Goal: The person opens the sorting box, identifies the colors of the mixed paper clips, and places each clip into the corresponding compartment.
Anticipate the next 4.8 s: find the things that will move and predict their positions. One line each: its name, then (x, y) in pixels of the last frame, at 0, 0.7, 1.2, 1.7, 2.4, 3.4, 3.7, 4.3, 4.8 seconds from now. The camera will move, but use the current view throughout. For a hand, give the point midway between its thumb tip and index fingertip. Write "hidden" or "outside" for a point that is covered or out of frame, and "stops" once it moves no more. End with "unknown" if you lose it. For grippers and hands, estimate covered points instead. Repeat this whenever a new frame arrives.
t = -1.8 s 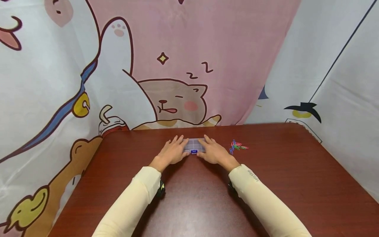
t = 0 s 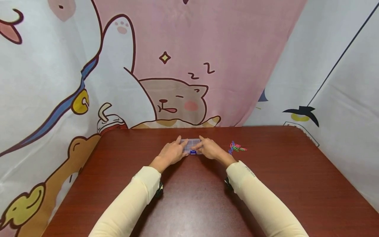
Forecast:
left hand: (192, 146) (192, 146) (192, 146) (192, 147) (192, 147) (191, 146) (187, 144) stops
right hand: (199, 149) (199, 151) (200, 151) (202, 152) (206, 156) (202, 148) (202, 148) (202, 146) (202, 140)

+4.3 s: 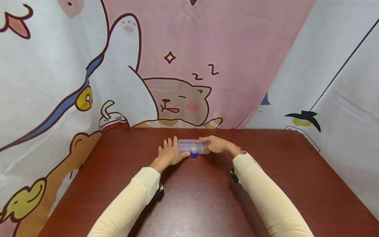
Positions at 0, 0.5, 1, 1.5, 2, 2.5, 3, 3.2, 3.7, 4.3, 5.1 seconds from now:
right hand: (203, 146) (203, 141) (205, 132) (210, 131) (210, 135) (210, 135) (211, 134) (213, 132) (230, 123) (238, 132) (245, 148)

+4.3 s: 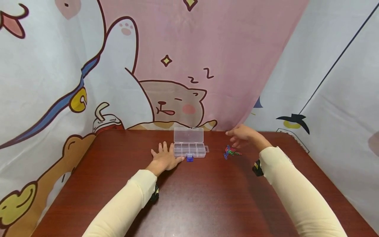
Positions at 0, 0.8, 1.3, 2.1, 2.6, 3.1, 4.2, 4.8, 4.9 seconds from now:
blue paper clip: (226, 156) (226, 156) (226, 156) (225, 156) (221, 147) (207, 145) hidden hidden hidden
right hand: (232, 134) (239, 149) (234, 155) (230, 157) (224, 148) (210, 145) (222, 142) (234, 150) (233, 152)

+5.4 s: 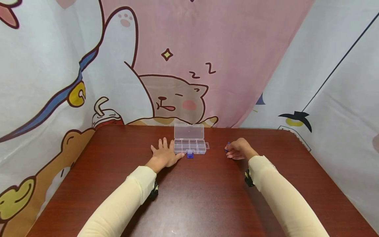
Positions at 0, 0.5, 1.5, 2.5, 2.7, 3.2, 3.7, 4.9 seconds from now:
blue paper clip: (226, 148) (228, 148) (213, 133) (205, 141) (202, 149) stops
right hand: (230, 150) (233, 152) (217, 135) (209, 140) (211, 140) (222, 137) (233, 141) (241, 151)

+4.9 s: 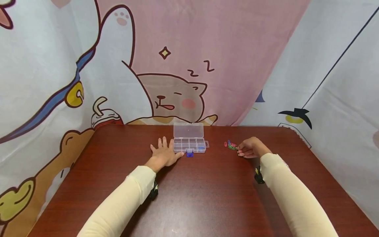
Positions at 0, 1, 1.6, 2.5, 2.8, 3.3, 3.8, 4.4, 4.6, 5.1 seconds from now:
red paper clip: (239, 149) (238, 146) (235, 142) (232, 143) (225, 143) (223, 144) (224, 144) (220, 138) (215, 136) (205, 136)
right hand: (241, 149) (243, 148) (240, 144) (237, 144) (231, 142) (229, 145) (230, 147) (226, 140) (219, 138) (209, 137)

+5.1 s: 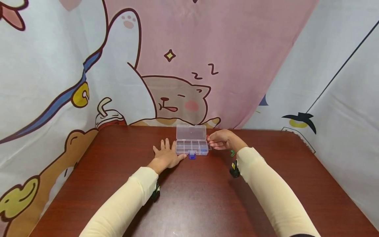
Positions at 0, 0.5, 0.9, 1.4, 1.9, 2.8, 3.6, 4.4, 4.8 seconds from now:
red paper clip: (208, 138) (206, 141) (203, 146) stops
red paper clip: hidden hidden hidden hidden (236, 147) (236, 148) (235, 148) (228, 142) (214, 140)
right hand: (212, 139) (211, 139) (215, 139) (226, 139) (237, 144) (242, 150) (241, 149) (234, 144) (220, 142)

